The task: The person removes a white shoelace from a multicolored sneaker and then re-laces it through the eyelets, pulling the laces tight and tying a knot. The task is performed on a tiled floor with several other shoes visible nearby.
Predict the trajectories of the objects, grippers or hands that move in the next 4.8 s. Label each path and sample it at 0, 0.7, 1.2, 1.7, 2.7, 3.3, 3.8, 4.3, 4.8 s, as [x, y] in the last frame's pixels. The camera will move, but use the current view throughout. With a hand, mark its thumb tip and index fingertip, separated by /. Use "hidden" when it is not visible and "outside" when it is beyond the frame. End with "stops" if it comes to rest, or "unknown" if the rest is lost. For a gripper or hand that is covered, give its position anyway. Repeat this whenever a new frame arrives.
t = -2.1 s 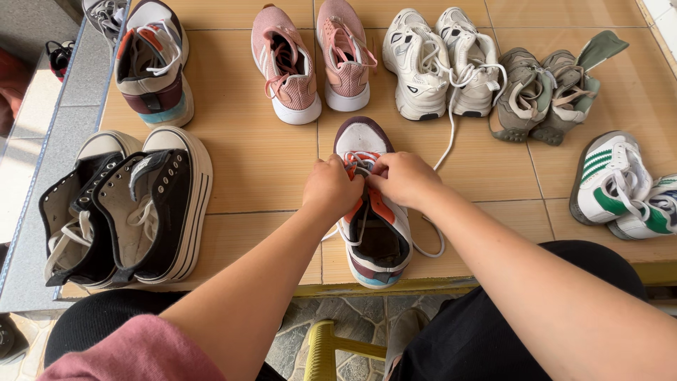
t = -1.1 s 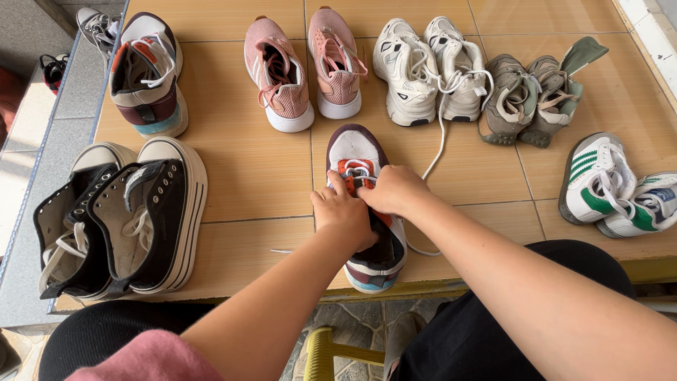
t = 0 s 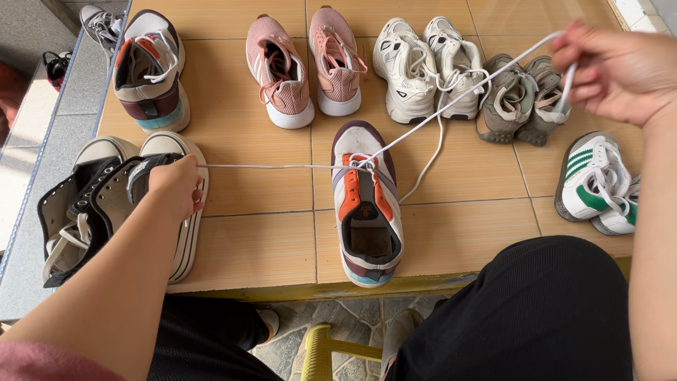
white, orange and maroon sneaker: [366, 205] [365, 203] [366, 203] [365, 206] [368, 204] [364, 211] [370, 191] stops
white shoelace: [365, 163] [363, 159] [366, 157] [367, 158] [371, 162] [353, 177] [356, 158] [371, 155] [367, 153]
left hand: [196, 161]/[200, 173] [366, 183]/[368, 178] [378, 186]/[366, 187] [372, 192]/[373, 177] [367, 177]/[373, 178] [313, 197]/[314, 200] [262, 188]/[251, 178] [354, 178]/[347, 169] [388, 186]/[378, 185]
right hand: [579, 29]/[574, 49] [390, 164]/[385, 148] [429, 81]/[433, 99] outside [378, 169]/[381, 170] [376, 177]/[392, 157] [388, 159]/[400, 147] [388, 161]/[394, 153] [390, 157]/[385, 155]

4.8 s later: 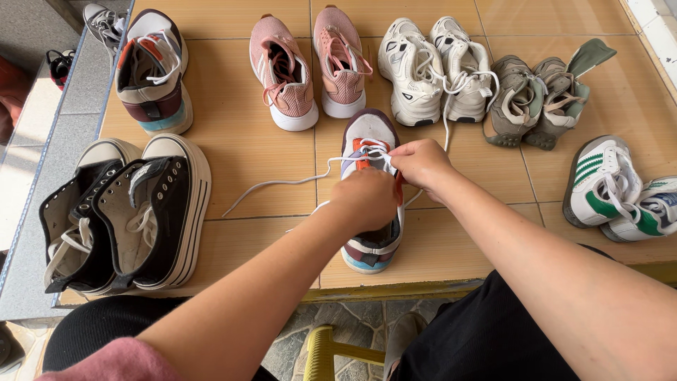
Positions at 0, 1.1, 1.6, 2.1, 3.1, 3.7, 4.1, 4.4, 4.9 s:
white, orange and maroon sneaker: [371, 193] [351, 179] [358, 209] [374, 220] [377, 214] [356, 218] [357, 214] [374, 221] [374, 221]
white shoelace: [368, 157] [350, 155] [355, 173] [358, 192] [348, 165] [340, 181] [329, 185] [345, 180] [351, 179]
left hand: [389, 191]/[379, 190] [324, 168]/[321, 156] [331, 181]/[313, 188] [182, 46]/[182, 70] [323, 143]/[315, 141] [321, 165]/[314, 163] [309, 192]/[303, 193] [340, 185]/[333, 184] [348, 194]/[338, 189]
right hand: [391, 161]/[387, 159] [381, 171]/[387, 152] [381, 182]/[391, 168] [401, 205]/[382, 190] [373, 168]/[388, 179] [368, 150]/[366, 158] [351, 181]/[356, 181] [347, 205]/[350, 212] [358, 196]/[350, 196]

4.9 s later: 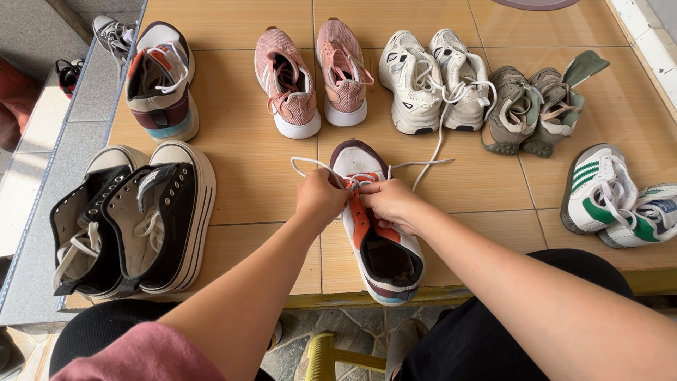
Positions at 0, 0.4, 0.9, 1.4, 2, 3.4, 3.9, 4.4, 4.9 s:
white, orange and maroon sneaker: [376, 222] [376, 220] [375, 220] [385, 226] [382, 227] [380, 228] [353, 199] [357, 203] [357, 203]
white shoelace: [352, 181] [354, 181] [353, 179] [365, 183] [383, 179] [387, 190] [357, 158] [356, 169] [333, 162]
left hand: [350, 195]/[340, 190] [352, 192]/[341, 192] [357, 182]/[350, 197] [373, 191]/[359, 206] [364, 195]/[362, 174] [365, 196]/[347, 214] [309, 186]/[308, 199] [289, 104]/[300, 115] outside/[208, 0]
right hand: [360, 198]/[351, 198] [358, 196]/[353, 195] [362, 194]/[357, 196] [381, 196]/[373, 202] [517, 55]/[504, 53] [523, 13]/[520, 17] [523, 16]/[520, 7] [455, 31]/[455, 34] [301, 215]/[285, 202]

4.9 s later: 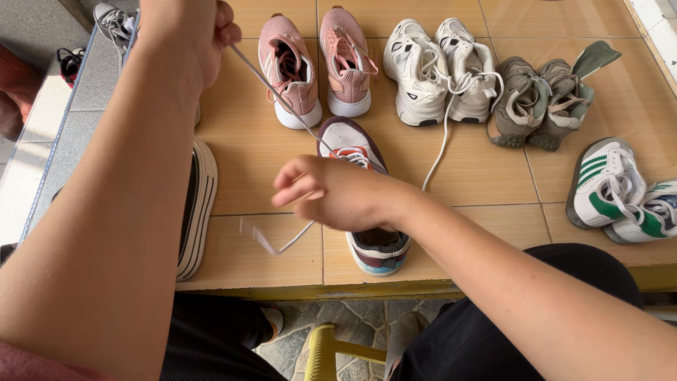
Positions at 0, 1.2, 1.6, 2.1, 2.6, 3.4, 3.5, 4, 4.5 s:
white, orange and maroon sneaker: [363, 196] [375, 208] [370, 212] [363, 212] [363, 211] [362, 212] [362, 213] [365, 213] [373, 199]
white shoelace: [338, 155] [351, 193] [350, 195] [352, 204] [353, 203] [352, 204] [351, 205] [353, 204] [360, 191]
left hand: outside [365, 171]/[371, 170] [361, 179]/[366, 179] [354, 186]/[357, 185] [355, 182]/[359, 181] [356, 182]/[357, 183] [355, 181]/[356, 183] [356, 181]/[360, 183] [366, 157]/[365, 149]
right hand: [306, 207]/[291, 194] [389, 177]/[383, 174] [384, 181]/[372, 177] [371, 183]/[364, 178] [370, 181]/[367, 176] [368, 178]/[366, 176] [369, 178]/[366, 176] [369, 179]/[364, 181] [379, 164]/[387, 156]

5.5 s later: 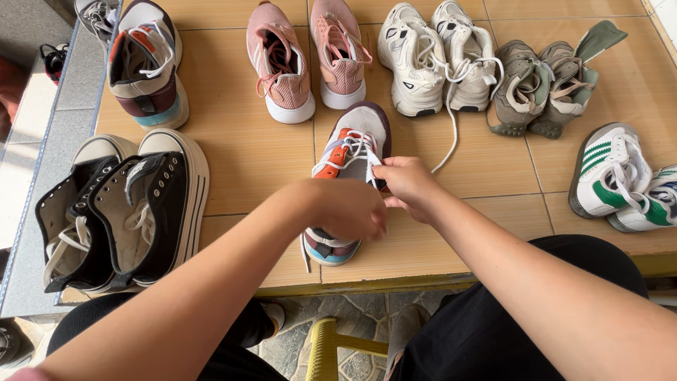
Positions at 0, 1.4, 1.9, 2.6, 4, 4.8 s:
white, orange and maroon sneaker: [347, 180] [358, 190] [362, 193] [366, 191] [369, 188] [367, 200]
white shoelace: [360, 148] [359, 154] [360, 157] [349, 148] [343, 148] [357, 165]
left hand: [371, 239]/[379, 236] [337, 165]/[324, 168] [253, 167]/[254, 181] [327, 139]/[322, 136] [365, 155]/[347, 167] [344, 160]/[336, 174]
right hand: [374, 170]/[367, 170] [390, 164]/[387, 156] [391, 165]/[390, 152] [359, 184]/[350, 173] [359, 170]/[353, 169] [324, 123]/[317, 127]

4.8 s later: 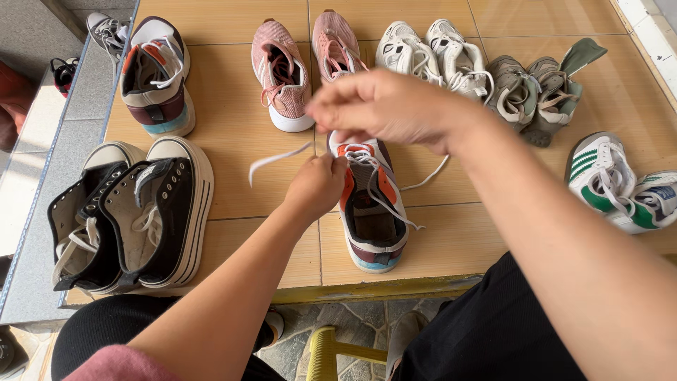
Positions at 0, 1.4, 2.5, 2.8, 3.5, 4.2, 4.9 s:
white shoelace: [361, 158] [388, 143] [364, 170] [344, 166] [357, 158] [357, 170] [374, 161]
left hand: [347, 158]/[338, 172] [396, 90]/[397, 108] [352, 190]/[342, 177] [351, 190]/[342, 181] [345, 182]/[346, 180] [355, 182]/[337, 168] [364, 223]/[355, 225]
right hand: [331, 118]/[324, 123] [428, 12]/[426, 34] [357, 157]/[345, 160] [351, 169]/[336, 161] [352, 178]/[353, 175] [346, 139]/[355, 157] [407, 132]/[412, 148]

